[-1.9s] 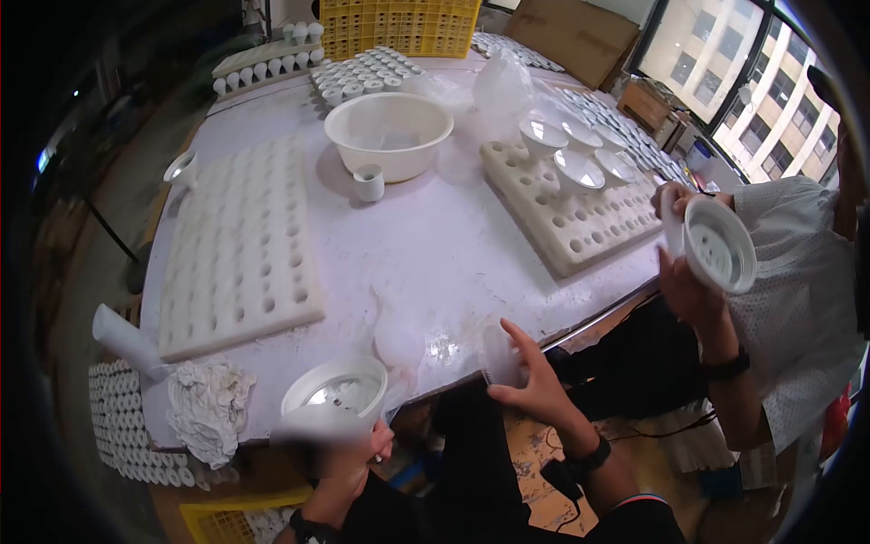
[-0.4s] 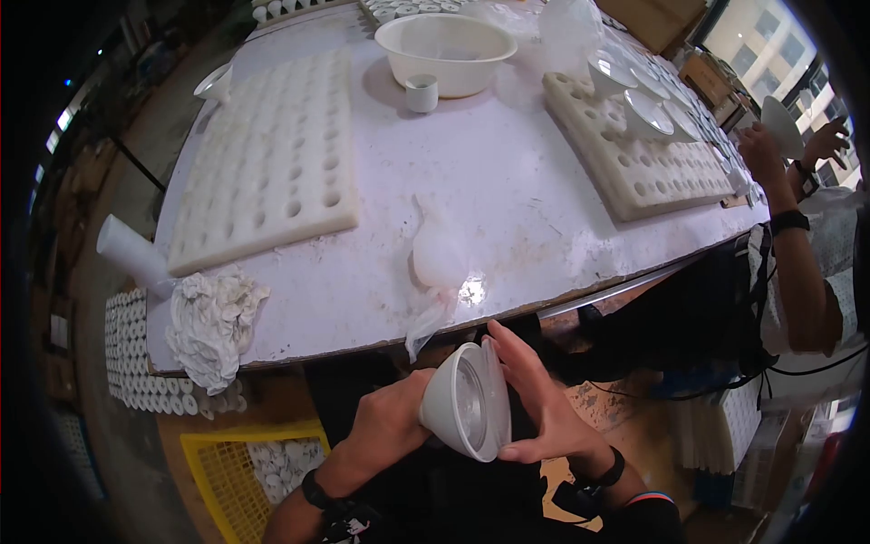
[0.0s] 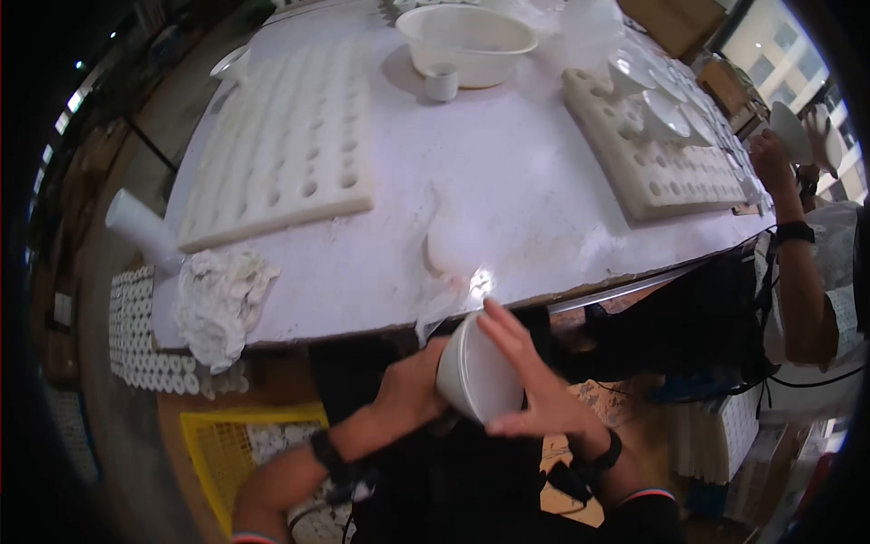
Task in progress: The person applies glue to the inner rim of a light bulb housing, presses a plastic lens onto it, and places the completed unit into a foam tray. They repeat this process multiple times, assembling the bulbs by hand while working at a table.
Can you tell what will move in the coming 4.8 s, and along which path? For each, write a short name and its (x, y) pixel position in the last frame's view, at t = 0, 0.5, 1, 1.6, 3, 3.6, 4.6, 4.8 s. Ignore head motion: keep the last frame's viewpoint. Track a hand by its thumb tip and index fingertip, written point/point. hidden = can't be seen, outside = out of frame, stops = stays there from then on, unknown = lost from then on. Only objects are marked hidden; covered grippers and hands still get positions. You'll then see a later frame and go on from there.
white cone-shaped bulb housing: (469, 370) (485, 412) (334, 246) (281, 233) (253, 244) (333, 280) (478, 410) (462, 391)
round translucent plastic lens: (492, 367) (514, 404) (324, 212) hidden hidden (330, 276) (479, 407) (466, 390)
left hand: (457, 382)/(456, 341) (471, 412)/(470, 363) (390, 283)/(381, 290) (335, 231)/(335, 225) (303, 243)/(297, 216) (396, 298)/(387, 278) (468, 410)/(475, 365) (466, 415)/(458, 359)
right hand: (481, 431)/(483, 318) (507, 431)/(479, 334) (408, 495)/(383, 431) (358, 494)/(313, 472) (379, 456)/(342, 426) (392, 470)/(382, 458) (561, 236)/(546, 228) (525, 338)/(501, 286)

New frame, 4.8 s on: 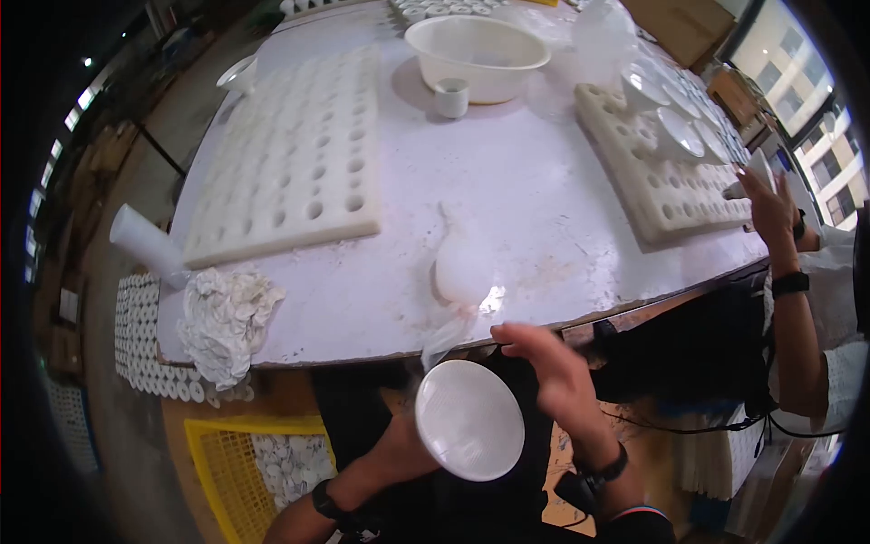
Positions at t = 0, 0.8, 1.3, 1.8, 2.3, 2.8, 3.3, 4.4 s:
white cone-shaped bulb housing: (466, 422) (472, 454) (465, 444) (460, 449) (586, 255) (583, 239) (577, 232) (320, 385)
round translucent plastic lens: (470, 420) (485, 441) (480, 427) (480, 438) (588, 243) (580, 229) (576, 221) hidden
left hand: (469, 446)/(464, 390) (466, 496)/(466, 489) (448, 456)/(455, 470) (462, 488)/(449, 422) (581, 307)/(541, 229) (585, 277)/(557, 225) (577, 279)/(545, 229) (340, 431)/(320, 382)
right hand: (530, 380)/(508, 324) (471, 408)/(433, 391) (475, 404)/(440, 382) (478, 459)/(445, 379) (614, 311)/(622, 283) (608, 316)/(608, 296) (605, 296)/(607, 279) (460, 263)/(466, 248)

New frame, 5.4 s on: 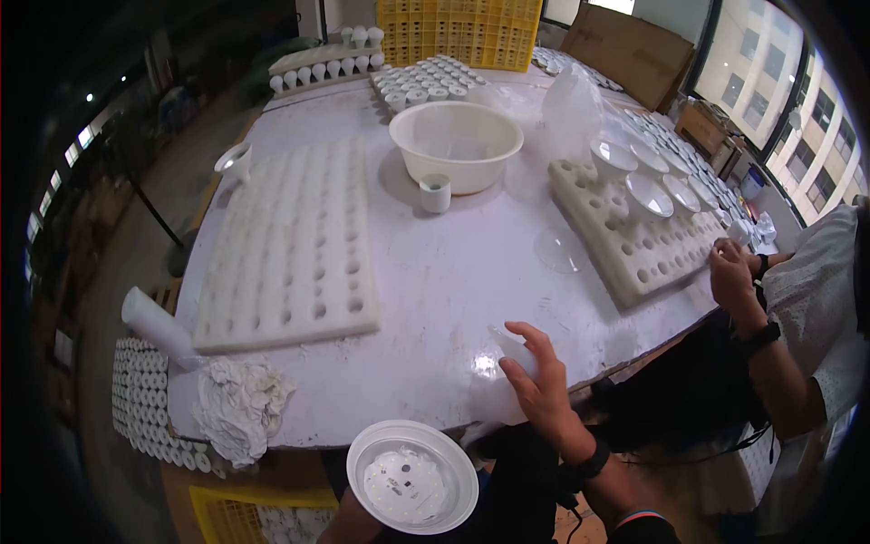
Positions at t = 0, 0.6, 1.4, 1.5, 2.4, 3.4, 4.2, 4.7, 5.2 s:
white cone-shaped bulb housing: (412, 477) (451, 524) (465, 538) (463, 539) (434, 534) (419, 505) (437, 515) (427, 509) (425, 506)
translucent glue piping bag: (500, 384) (510, 476) (506, 492) (506, 493) (510, 470) (513, 481) (493, 472) (500, 464) (507, 464)
left hand: (388, 491)/(396, 464) (419, 512)/(429, 501) (417, 513)/(445, 523) (411, 512)/(444, 522) (396, 500)/(435, 492) (385, 472)/(423, 457) (407, 490)/(425, 472) (393, 478)/(428, 461) (370, 474)/(403, 464)
right hand: (503, 357)/(509, 331) (494, 482)/(483, 453) (492, 501)/(473, 476) (493, 500)/(471, 476) (488, 489)/(479, 477) (491, 482)/(490, 451) (474, 475)/(464, 449) (479, 474)/(477, 455) (482, 475)/(485, 461)

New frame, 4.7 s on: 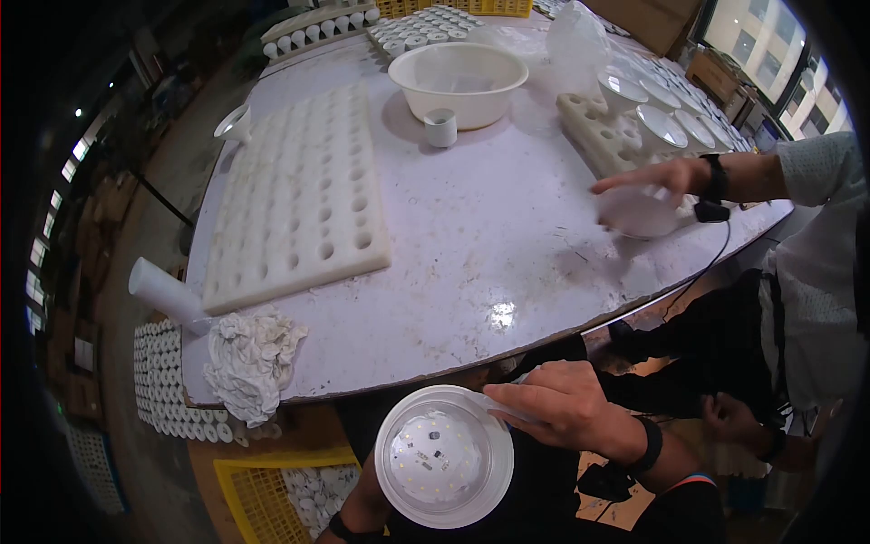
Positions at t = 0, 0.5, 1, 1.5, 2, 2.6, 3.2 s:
white cone-shaped bulb housing: (443, 456) (443, 454) (434, 447) (432, 445) (424, 450) (459, 324) (605, 226)
translucent glue piping bag: (519, 397) (527, 397) (538, 393) (538, 403) (537, 421) (686, 403) (707, 426)
left hand: (405, 420)/(443, 401) (385, 420)/(419, 408) (379, 419)/(416, 406) (370, 417)/(399, 409) (360, 418)/(397, 406) (429, 362)/(436, 337) (587, 251)/(578, 209)
right hand: (497, 412)/(495, 388) (500, 413)/(504, 395) (508, 414)/(512, 399) (514, 418)/(517, 406) (516, 425)/(523, 414) (736, 340)/(715, 351) (732, 388)/(723, 368)

